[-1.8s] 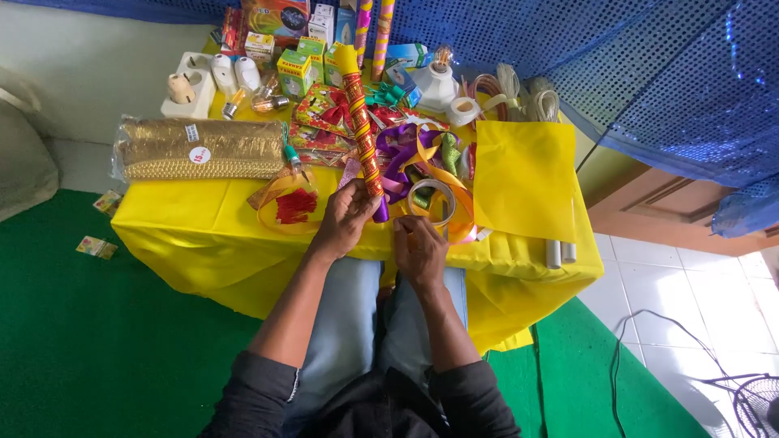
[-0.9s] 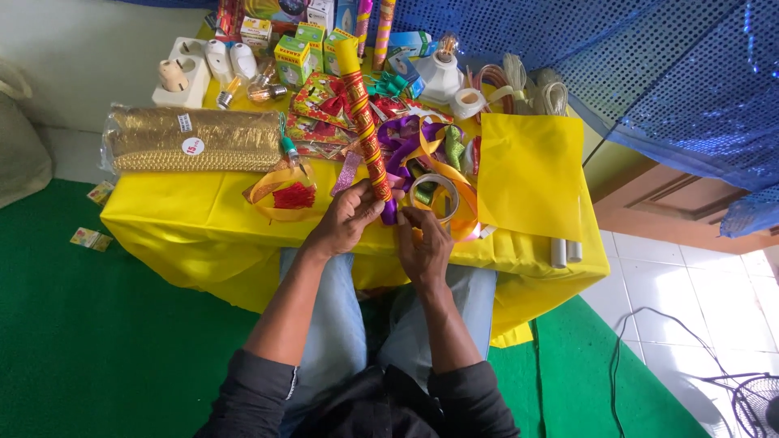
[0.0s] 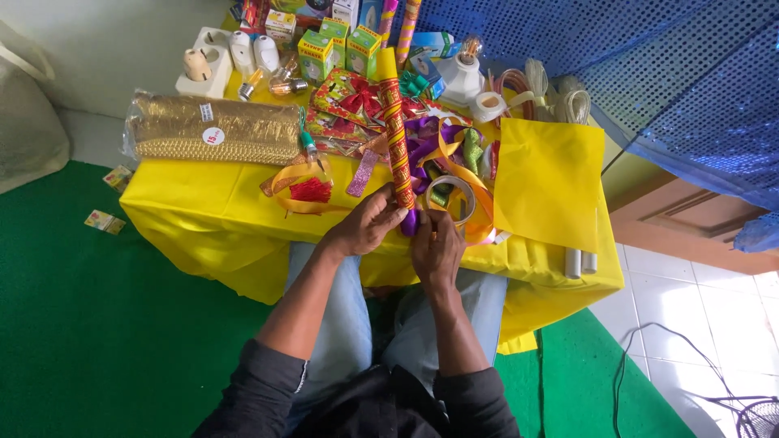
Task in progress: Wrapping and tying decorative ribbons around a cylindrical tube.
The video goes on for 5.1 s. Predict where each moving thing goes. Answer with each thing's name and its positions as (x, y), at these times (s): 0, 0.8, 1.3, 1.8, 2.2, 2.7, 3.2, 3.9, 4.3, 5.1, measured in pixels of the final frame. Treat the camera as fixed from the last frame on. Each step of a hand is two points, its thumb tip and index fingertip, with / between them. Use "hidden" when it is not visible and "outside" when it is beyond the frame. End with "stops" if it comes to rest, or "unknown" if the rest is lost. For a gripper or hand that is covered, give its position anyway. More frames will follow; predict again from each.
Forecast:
red tube wrapped in yellow ribbon with purple end: (397, 140) (382, 130) (345, 117) (350, 120) (353, 121) (372, 123) (381, 127) (371, 122) (340, 121) (350, 123)
roll of yellow tape: (449, 200) (449, 200) (449, 200) (449, 200) (449, 200) (449, 200) (456, 194) (421, 189) (412, 195) (410, 197)
left hand: (407, 210)/(418, 197) (399, 202)/(406, 188) (378, 186)/(381, 172) (380, 188)/(383, 176) (384, 189)/(386, 176) (392, 195)/(395, 182) (392, 200)/(395, 186) (385, 198)/(390, 187) (375, 192)/(381, 176) (381, 196)/(387, 178)
right hand: (428, 215)/(422, 219) (424, 214)/(417, 218) (511, 210)/(495, 211) (489, 228)/(483, 224) (462, 233)/(461, 227) (463, 226)/(461, 221) (455, 209)/(449, 206) (433, 206)/(423, 210) (426, 211)/(417, 215) (431, 213)/(432, 196)

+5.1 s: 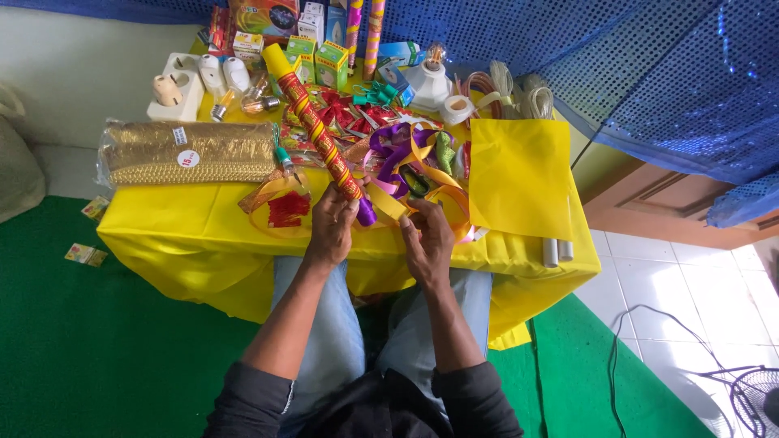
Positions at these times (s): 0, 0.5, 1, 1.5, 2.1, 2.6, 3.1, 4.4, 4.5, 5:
red tube wrapped in yellow ribbon with purple end: (320, 135) (330, 136) (338, 139) (347, 141) (345, 140) (351, 141) (360, 141) (352, 153) (352, 157) (348, 161)
roll of yellow tape: (386, 202) (391, 197) (395, 200) (397, 202) (398, 200) (398, 205) (401, 203) stops
left hand: (357, 203)/(362, 185) (360, 206)/(366, 188) (368, 211)/(372, 190) (371, 215)/(373, 193) (368, 213)/(371, 193) (371, 216)/(375, 197) (372, 214)/(375, 198) (350, 207)/(341, 196) (353, 207)/(342, 195) (343, 201)/(332, 194)
right hand: (407, 215)/(406, 199) (406, 216)/(410, 203) (410, 213)/(408, 206) (418, 208)/(415, 207) (431, 206)/(422, 208) (429, 208)/(421, 211) (436, 204)/(429, 206) (447, 198)/(440, 199) stops

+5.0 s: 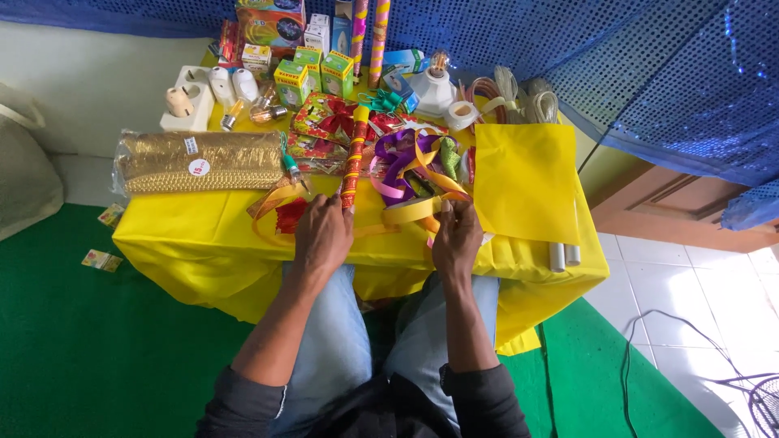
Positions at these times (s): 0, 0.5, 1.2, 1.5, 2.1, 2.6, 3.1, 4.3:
roll of yellow tape: (411, 211) (408, 208) (403, 207) (398, 203) (380, 204) (394, 214) (392, 215) (403, 221)
small metal cutter blade: (446, 219) (446, 219) (446, 219) (446, 219) (446, 219) (446, 215) (438, 219) (460, 206)
left hand: (348, 208)/(338, 202) (343, 200)/(336, 189) (330, 195)/(329, 188) (414, 207)/(401, 176) (383, 209)/(385, 192) (395, 218)/(402, 202) (397, 218)/(396, 200) (422, 235)/(407, 200)
right hand: (448, 205)/(443, 205) (445, 199)/(440, 199) (440, 195)/(437, 200) (430, 188)/(425, 188) (488, 193)/(482, 195) (448, 227)/(444, 229) (446, 228)/(442, 225) (471, 218)/(464, 212)

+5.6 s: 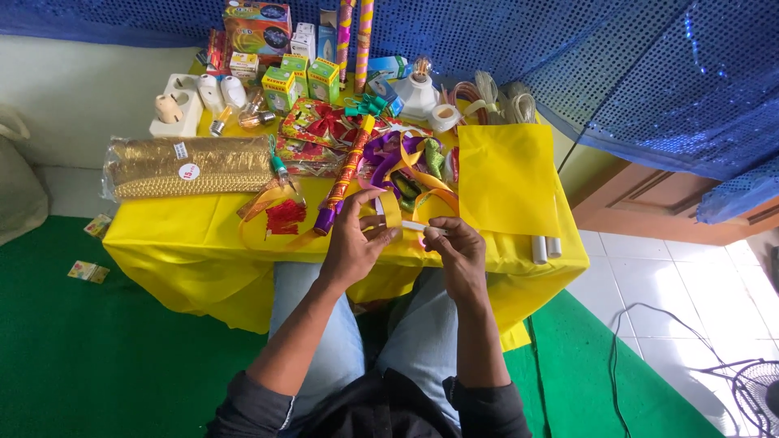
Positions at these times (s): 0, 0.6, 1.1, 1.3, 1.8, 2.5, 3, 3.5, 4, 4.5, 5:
small metal cutter blade: (415, 226) (415, 231) (409, 231) (413, 233) (410, 235) (410, 235) (411, 236) (410, 238) (412, 243) (408, 246) (405, 242)
left hand: (398, 229)/(380, 192) (398, 233)/(386, 204) (411, 235)/(402, 213) (405, 226)/(397, 216) (410, 228)/(399, 216) (408, 235)/(400, 217) stops
right hand: (432, 228)/(429, 223) (430, 231)/(429, 224) (420, 229)/(422, 222) (418, 231)/(421, 222) (416, 234)/(419, 228) (416, 233)/(419, 231) (415, 235)/(419, 230) (416, 237)/(415, 240) (414, 241)/(414, 249) stops

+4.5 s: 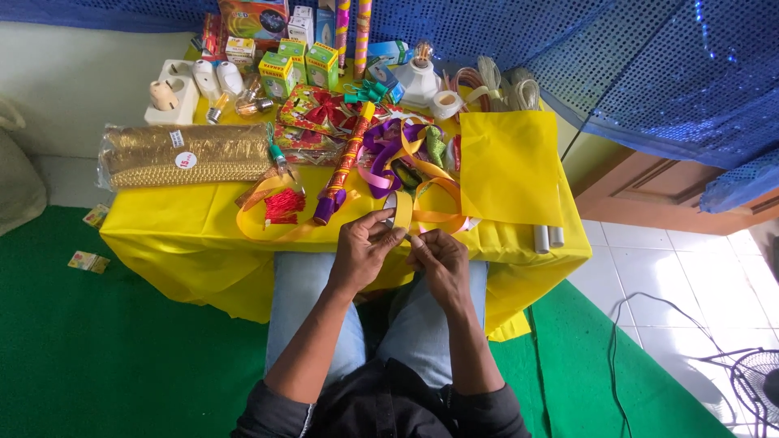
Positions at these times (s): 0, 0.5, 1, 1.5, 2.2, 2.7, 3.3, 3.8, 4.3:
roll of yellow tape: (400, 211) (399, 208) (386, 200) (390, 203) (398, 208) (397, 205) (410, 191) (400, 196) (401, 198)
small metal cutter blade: (409, 236) (406, 231) (443, 209) (448, 206) (440, 204) stops
small strip of yellow tape: hidden hidden hidden hidden hidden hidden (378, 210) (371, 215) (387, 224)
left hand: (408, 229)/(403, 207) (406, 227)/(399, 206) (391, 218)/(387, 196) (395, 215)/(393, 195) (396, 217)/(396, 197) (394, 217)/(394, 198) (384, 214)/(385, 203) (377, 217)/(374, 212) (393, 227)/(389, 221)
right hand: (414, 236)/(411, 245) (417, 235)/(413, 244) (454, 219)/(449, 229) (452, 202)/(449, 205) (436, 209)/(434, 209) (414, 219)/(413, 216) (412, 212)/(410, 206) (400, 217)/(396, 212) (397, 227)/(390, 223)

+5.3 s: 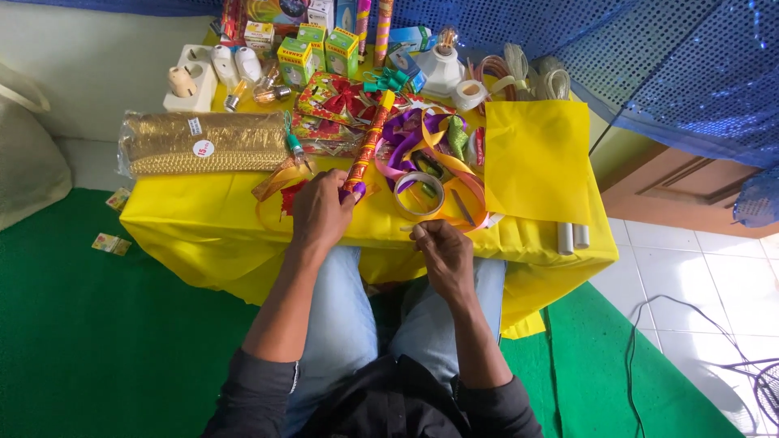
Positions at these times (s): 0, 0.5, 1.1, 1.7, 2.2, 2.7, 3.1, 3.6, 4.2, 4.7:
red tube wrapped in yellow ribbon with purple end: (368, 148) (374, 134) (350, 147) (346, 151) (325, 177) (335, 178) (335, 186) (339, 184) (326, 183) (326, 186)
small strip of yellow tape: (408, 229) (404, 231) (396, 240) (396, 242) (391, 251) (383, 260) (383, 262) (391, 259) (390, 271) (419, 235)
left hand: (354, 196)/(346, 178) (365, 187)/(357, 167) (393, 202)/(381, 183) (393, 211)/(380, 188) (397, 217)/(376, 190) (395, 225)/(371, 190) (387, 215)/(380, 210) (385, 221)/(382, 209) (381, 224)/(372, 207) (388, 225)/(377, 209)
right hand: (416, 227)/(411, 229) (412, 231)/(407, 233) (403, 236)/(399, 235) (406, 241)/(400, 239) (404, 248)/(396, 248) (397, 258)/(391, 258) (395, 257)/(390, 258) (402, 256)/(398, 258) (402, 267)/(396, 270) (433, 240)/(426, 235)

